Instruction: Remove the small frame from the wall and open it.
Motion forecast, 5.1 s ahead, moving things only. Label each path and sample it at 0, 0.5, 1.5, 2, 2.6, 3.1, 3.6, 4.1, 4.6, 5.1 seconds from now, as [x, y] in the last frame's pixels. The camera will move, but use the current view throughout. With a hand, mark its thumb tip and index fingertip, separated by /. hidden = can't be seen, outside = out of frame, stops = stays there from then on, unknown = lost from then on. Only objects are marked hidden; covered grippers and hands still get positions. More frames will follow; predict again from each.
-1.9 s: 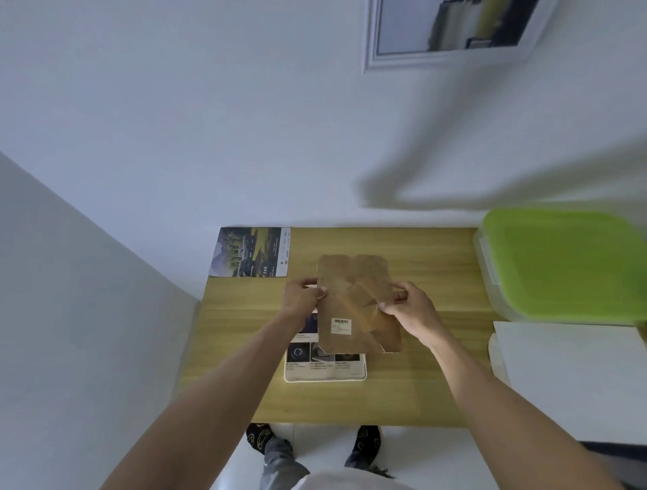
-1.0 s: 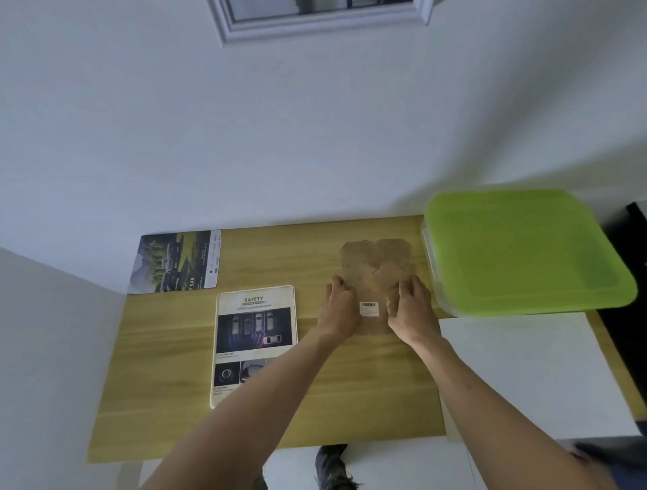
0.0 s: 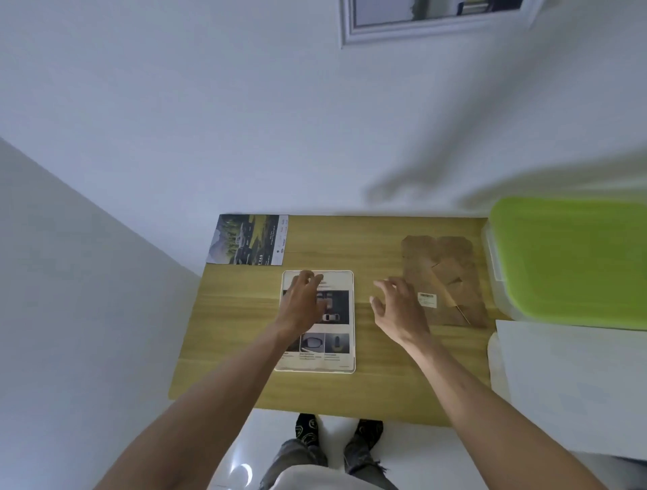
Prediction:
printed safety leaflet: [326, 321] [312, 319] [313, 329] [348, 312] [468, 368] [560, 382] [546, 396] [538, 380] [530, 376] [548, 367]
left hand: [327, 298]/[320, 273] [298, 354]/[279, 298] [275, 327]/[264, 307] [298, 330]/[300, 312] [419, 354]/[420, 345] [520, 364]/[517, 348] [534, 386]/[530, 385] [537, 411]/[524, 402] [528, 393]/[514, 371] [433, 340]/[412, 314]
right hand: [375, 299]/[378, 284] [331, 335]/[353, 309] [338, 336]/[342, 317] [372, 330]/[375, 314] [519, 380]/[518, 361] [633, 397]/[639, 377] [602, 365]/[594, 341] [600, 385]/[598, 366] [591, 379]/[592, 357] [469, 346]/[464, 323]

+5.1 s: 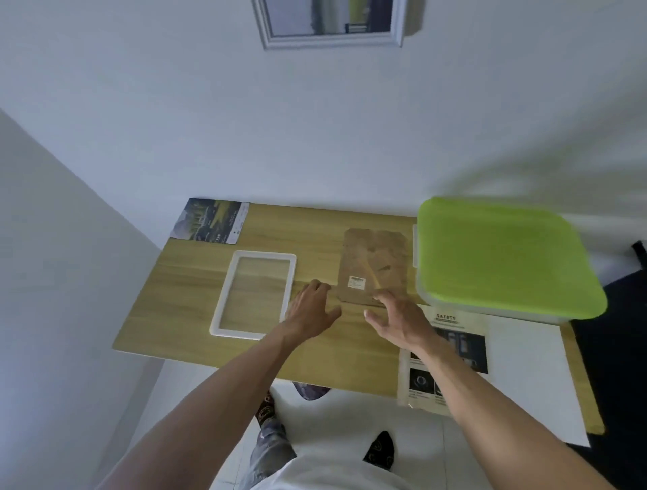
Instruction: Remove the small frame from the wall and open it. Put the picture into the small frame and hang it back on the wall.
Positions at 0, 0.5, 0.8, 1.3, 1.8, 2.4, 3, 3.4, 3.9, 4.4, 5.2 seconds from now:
car picture with specification table on back: [209, 220] [209, 220] [209, 220] [210, 229] [202, 231] [219, 231] [261, 247] [248, 292] [251, 296] [251, 294] [246, 293]
left hand: [341, 306]/[329, 285] [225, 251]/[217, 242] [200, 242]/[199, 232] [200, 254]/[202, 246] [186, 249]/[189, 245] [189, 233]/[175, 210] [223, 257]/[225, 241] [215, 294]/[220, 275] [221, 297]/[225, 288] [223, 296]/[228, 281] [224, 287]/[224, 271]
right hand: [366, 311]/[370, 294] [258, 253]/[264, 243] [227, 246]/[234, 236] [223, 244]/[227, 243] [224, 248]/[223, 247] [242, 225]/[234, 224] [283, 254]/[288, 246] [274, 303]/[275, 290] [272, 306]/[281, 287] [273, 301]/[281, 281] [273, 293]/[286, 275]

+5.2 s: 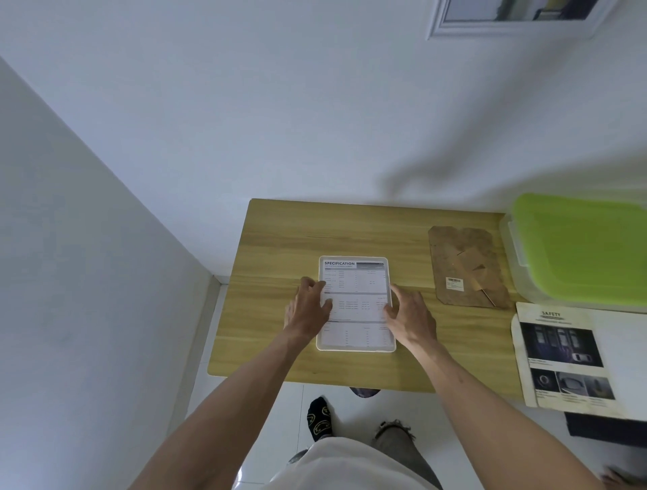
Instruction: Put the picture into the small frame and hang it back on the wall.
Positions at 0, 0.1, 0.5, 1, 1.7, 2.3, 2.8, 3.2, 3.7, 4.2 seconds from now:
brown frame backing board: [468, 266] [468, 266] [468, 266] [466, 265] [399, 267] [358, 300] [355, 304] stops
left hand: [329, 299]/[321, 281] [335, 291]/[327, 275] [421, 278]/[411, 263] [452, 279]/[433, 271] [375, 279]/[373, 262] [329, 319]/[326, 296] [323, 329]/[319, 311] [324, 336]/[316, 318] [322, 332]/[324, 283] [324, 336]/[333, 271]
right hand: [388, 303]/[393, 282] [398, 298]/[405, 280] [478, 285]/[486, 272] [488, 283]/[492, 273] [423, 285]/[432, 263] [389, 325]/[400, 293] [382, 329]/[393, 300] [381, 330]/[391, 306] [382, 327]/[381, 304] [380, 330]/[377, 284]

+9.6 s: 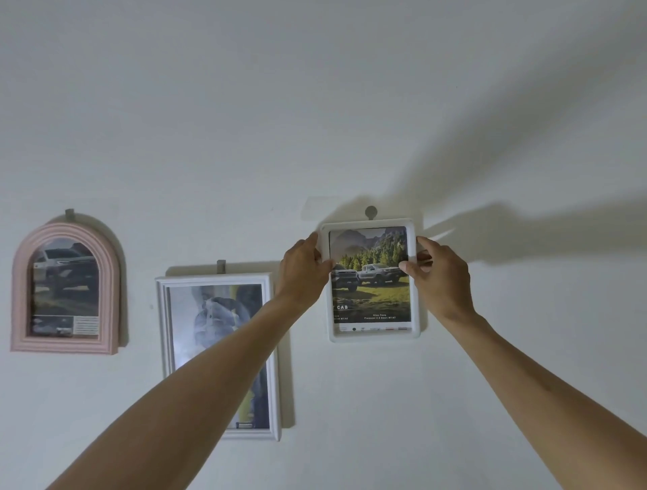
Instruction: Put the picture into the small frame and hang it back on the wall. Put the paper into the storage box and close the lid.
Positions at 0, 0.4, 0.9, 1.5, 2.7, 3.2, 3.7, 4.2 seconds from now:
small white picture frame: [370, 279] [374, 278] [372, 278] [375, 277] [361, 313] hidden hidden hidden
left hand: [333, 259]/[325, 245] [333, 261]/[321, 242] [329, 256]/[327, 235] [334, 258]/[318, 233] outside outside outside outside
right hand: [402, 262]/[410, 244] [409, 267]/[420, 250] [410, 272]/[416, 260] [413, 271]/[428, 257] outside outside outside outside

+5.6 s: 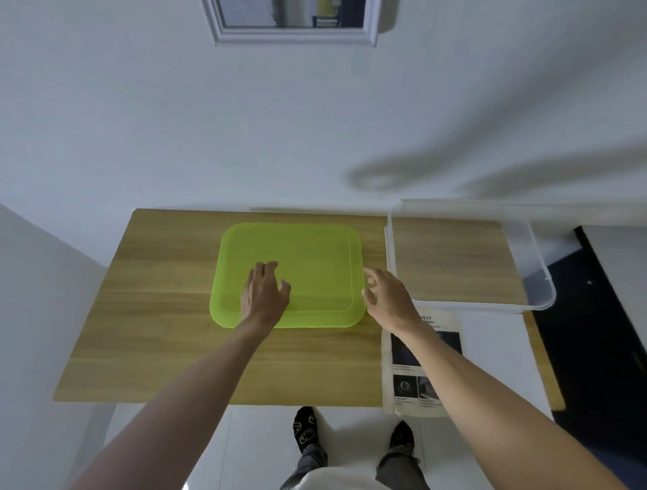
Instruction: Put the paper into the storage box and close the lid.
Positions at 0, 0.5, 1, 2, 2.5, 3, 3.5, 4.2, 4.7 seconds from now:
printed safety leaflet: [417, 372] [417, 372] [427, 361] [430, 375] [431, 355] [472, 287] [444, 250] [437, 264] [433, 267]
white paper sheets: [490, 354] [490, 354] [495, 367] [505, 382] [515, 369] [557, 302] [502, 252] [478, 270] [474, 270]
left hand: [283, 283]/[274, 266] [402, 350]/[370, 342] [413, 371]/[384, 358] [413, 402]/[404, 366] [410, 383]/[402, 345] [447, 308]/[440, 273] [422, 264]/[420, 238] [436, 280]/[424, 250] [446, 285]/[430, 262]
right hand: [366, 292]/[366, 270] [510, 349]/[508, 336] [518, 385]/[535, 361] [540, 389]/[539, 364] [560, 377]/[561, 354] [609, 320]/[614, 296] [538, 255]/[536, 240] [486, 263]/[485, 251] [479, 282]/[471, 249]

